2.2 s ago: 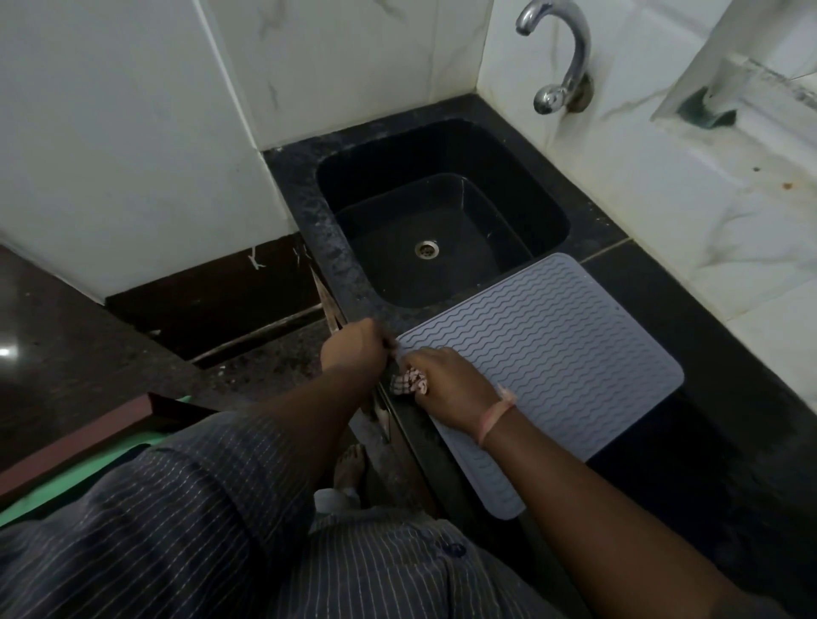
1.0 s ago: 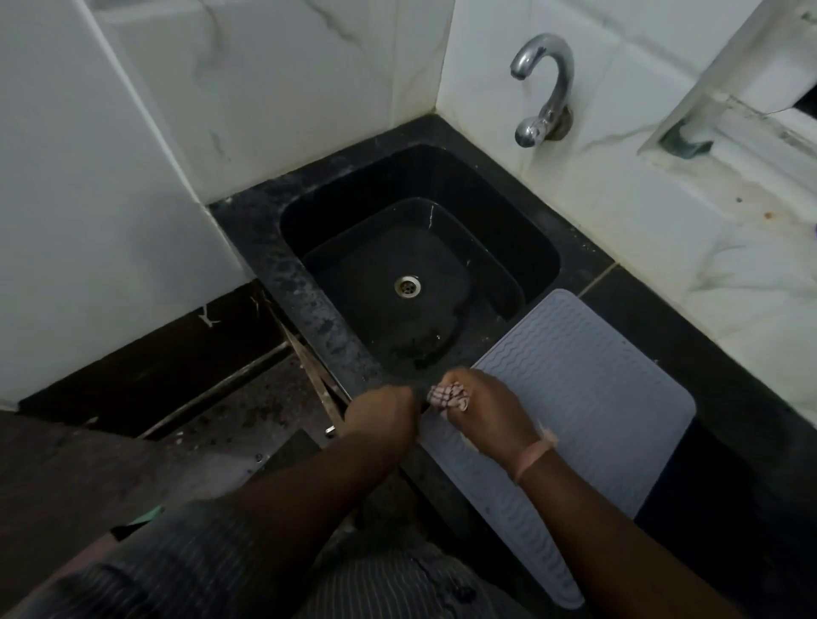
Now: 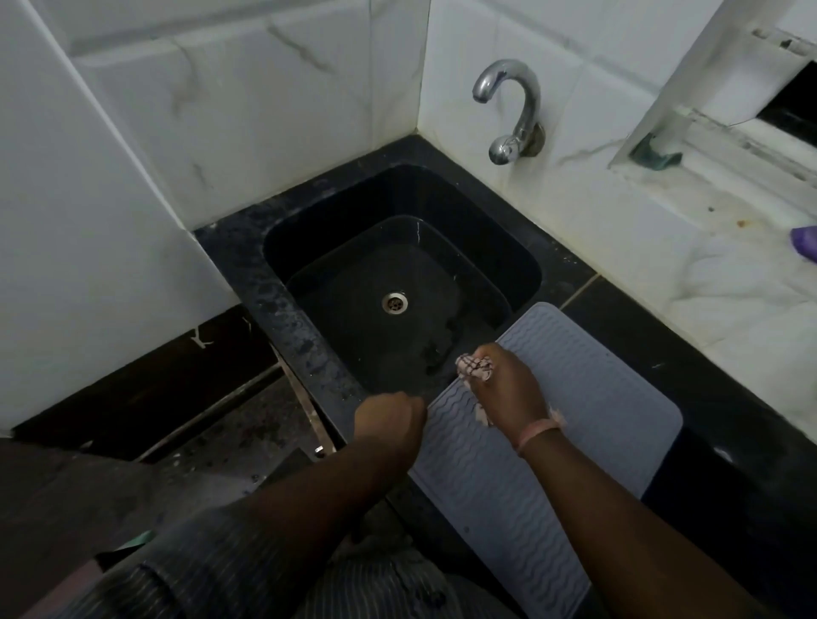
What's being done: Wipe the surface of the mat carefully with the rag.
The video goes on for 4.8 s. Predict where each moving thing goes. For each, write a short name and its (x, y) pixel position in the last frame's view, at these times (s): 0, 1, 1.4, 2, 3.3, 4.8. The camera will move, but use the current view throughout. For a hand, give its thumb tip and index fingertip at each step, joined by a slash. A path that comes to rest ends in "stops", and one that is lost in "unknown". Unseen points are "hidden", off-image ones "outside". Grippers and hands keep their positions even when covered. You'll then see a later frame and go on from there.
grey ribbed silicone drying mat: (545, 440) (555, 433) (555, 434) (553, 431) (561, 426) (560, 440)
pink checkered rag: (475, 370) (490, 360) (480, 356) (503, 341) (582, 326) (644, 390)
left hand: (415, 411)/(407, 419) (446, 406)/(439, 400) (473, 384)/(464, 388) (505, 373)/(498, 360) (509, 370)/(528, 308) (553, 373)/(550, 322)
right hand: (463, 366)/(470, 371) (479, 351)/(486, 354) (471, 347)/(483, 356) (498, 337)/(503, 341) (580, 319)/(591, 330) (647, 403)/(651, 392)

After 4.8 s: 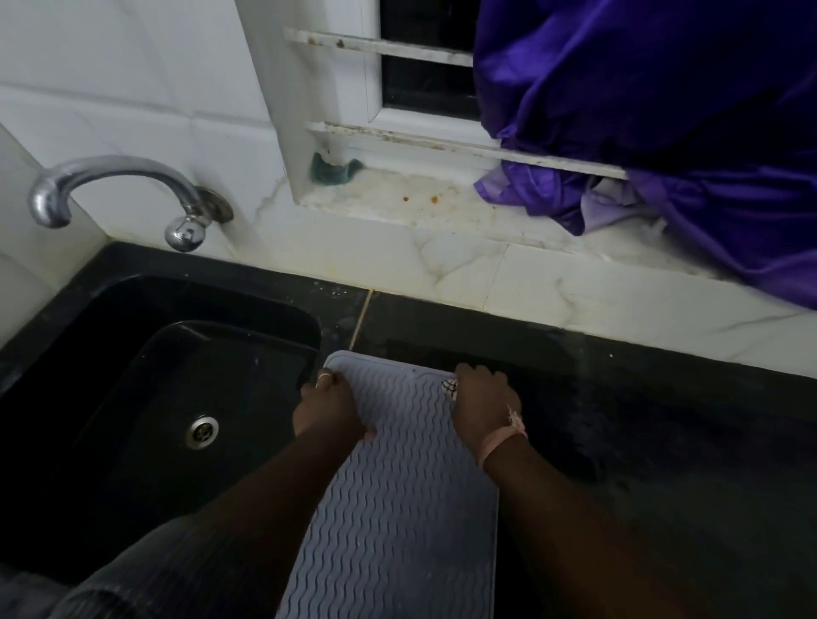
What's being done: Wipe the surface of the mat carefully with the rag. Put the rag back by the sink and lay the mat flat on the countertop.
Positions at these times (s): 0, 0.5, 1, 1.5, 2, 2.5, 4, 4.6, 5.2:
grey ribbed silicone drying mat: (406, 491) (407, 480) (411, 493) (409, 477) (419, 479) (425, 476) (433, 396) stops
pink checkered rag: (451, 388) (383, 374) (323, 359) (447, 377) (435, 428) (369, 585) (227, 466) (104, 337) (131, 251)
left hand: (366, 429)/(340, 376) (370, 461)/(350, 385) (361, 440)/(348, 396) (368, 461)/(345, 384) (318, 475)/(330, 443) (325, 483)/(330, 441) (157, 435)/(179, 466) (20, 341)/(32, 319) (84, 253)/(90, 236)
right hand: (458, 400)/(458, 385) (393, 382)/(387, 358) (338, 367)/(323, 343) (451, 389)/(450, 378) (430, 449)/(426, 427) (346, 614)/(340, 592) (199, 486)/(213, 471) (78, 344)/(76, 337) (119, 256)/(109, 257)

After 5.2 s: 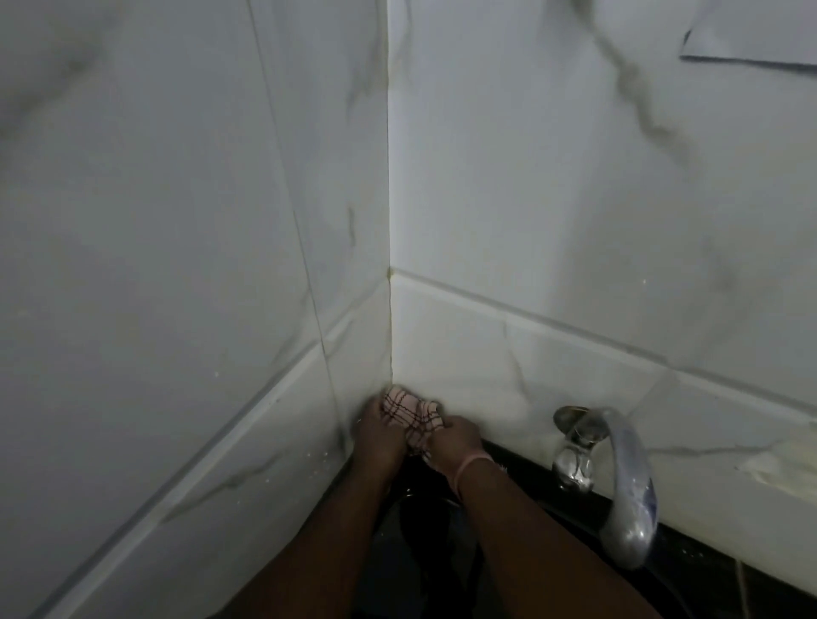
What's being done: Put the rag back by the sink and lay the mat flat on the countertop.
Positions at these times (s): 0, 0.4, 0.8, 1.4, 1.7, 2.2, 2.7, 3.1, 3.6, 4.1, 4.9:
pink checkered rag: (412, 415) (404, 422) (400, 430) stops
left hand: (399, 430)/(404, 410) (403, 463)/(407, 444) (549, 607)/(553, 587) outside outside outside outside outside outside outside outside
right hand: (424, 435)/(415, 435) (444, 470)/(448, 465) (571, 617)/outside outside outside outside outside outside outside outside outside

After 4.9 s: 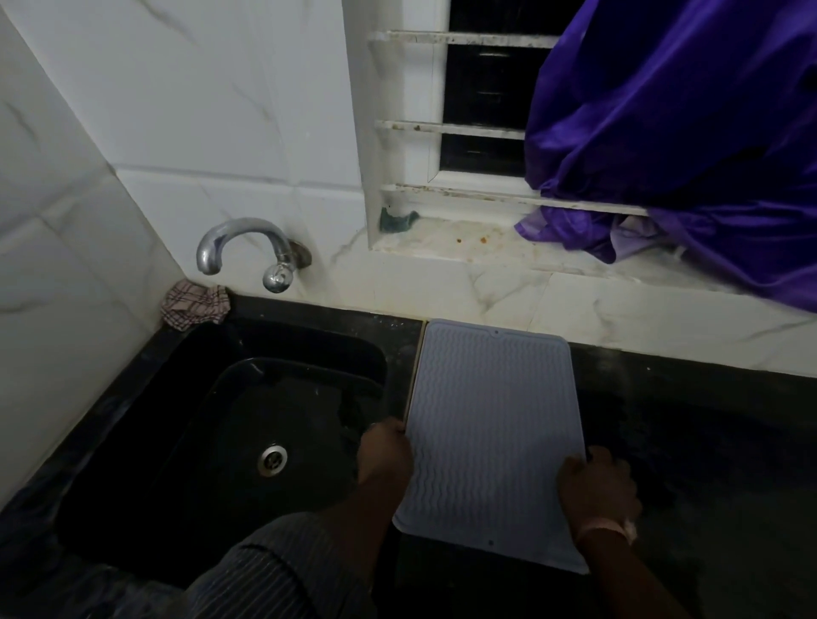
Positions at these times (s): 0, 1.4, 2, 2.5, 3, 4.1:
left hand: (394, 437)/(405, 431) (414, 371)/(413, 380) (415, 409)/(419, 408) (400, 444)/(407, 453) (432, 483)/(429, 459) (442, 532)/(431, 458)
right hand: (577, 465)/(592, 461) (568, 358)/(572, 366) (510, 424)/(525, 417) (487, 445)/(527, 424) (486, 464)/(529, 432) (489, 503)/(524, 458)

